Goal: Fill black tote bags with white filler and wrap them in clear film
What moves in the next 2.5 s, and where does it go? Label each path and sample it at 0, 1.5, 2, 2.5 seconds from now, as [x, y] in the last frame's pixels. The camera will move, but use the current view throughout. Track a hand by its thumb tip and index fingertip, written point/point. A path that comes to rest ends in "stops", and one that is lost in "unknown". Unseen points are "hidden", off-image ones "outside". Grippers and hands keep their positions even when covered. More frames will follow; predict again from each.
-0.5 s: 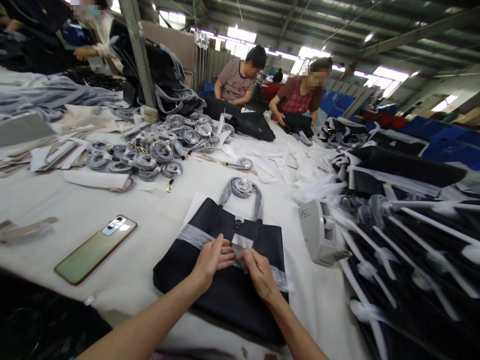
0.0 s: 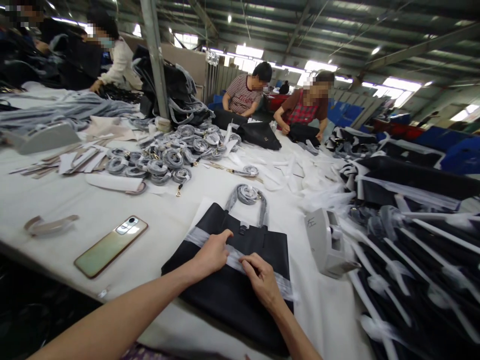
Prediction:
black tote bag: [233, 274] [215, 233] [213, 229] [224, 239]
clear film strip: [237, 260] [208, 239] [205, 234] [221, 251]
left hand: [226, 251]/[234, 237] [191, 243]/[188, 243] [193, 238]/[194, 235] [192, 243]/[195, 246]

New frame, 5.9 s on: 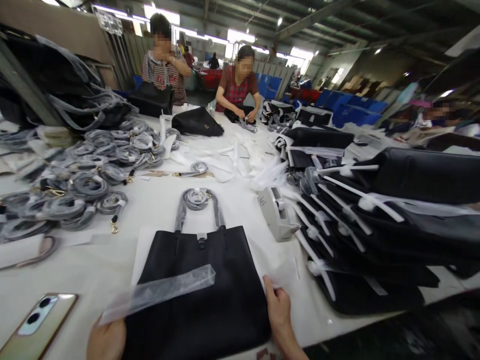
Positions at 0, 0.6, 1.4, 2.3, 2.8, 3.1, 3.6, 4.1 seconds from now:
clear film strip: hidden [164, 285] [136, 293] [196, 298] [199, 289] [197, 291] stops
right hand: [265, 275]/[259, 291] [266, 275]/[258, 279] [266, 274]/[259, 288] [221, 297]/[214, 275] [218, 302]/[210, 273] [222, 304]/[215, 278] [249, 274]/[245, 276] [251, 270]/[250, 276]

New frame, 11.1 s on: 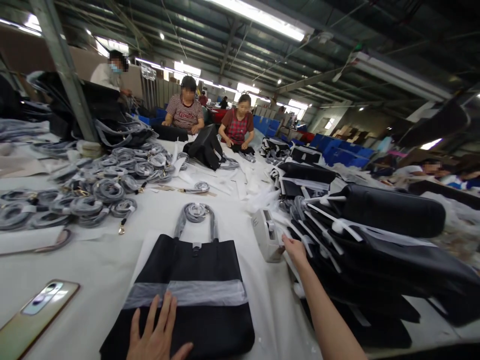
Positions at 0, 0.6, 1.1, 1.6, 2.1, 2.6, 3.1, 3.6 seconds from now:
small piece of clear tape: hidden [274, 240] [286, 248] [284, 250] [281, 253] [152, 293] [145, 290] [152, 287]
left hand: [183, 333]/[177, 300] [182, 329]/[178, 298] [182, 332]/[177, 300] [183, 332]/[176, 297] [184, 329]/[176, 290] [188, 329]/[174, 290] stops
right hand: [283, 233]/[283, 238] [277, 231]/[277, 237] [289, 246]/[290, 248] unknown

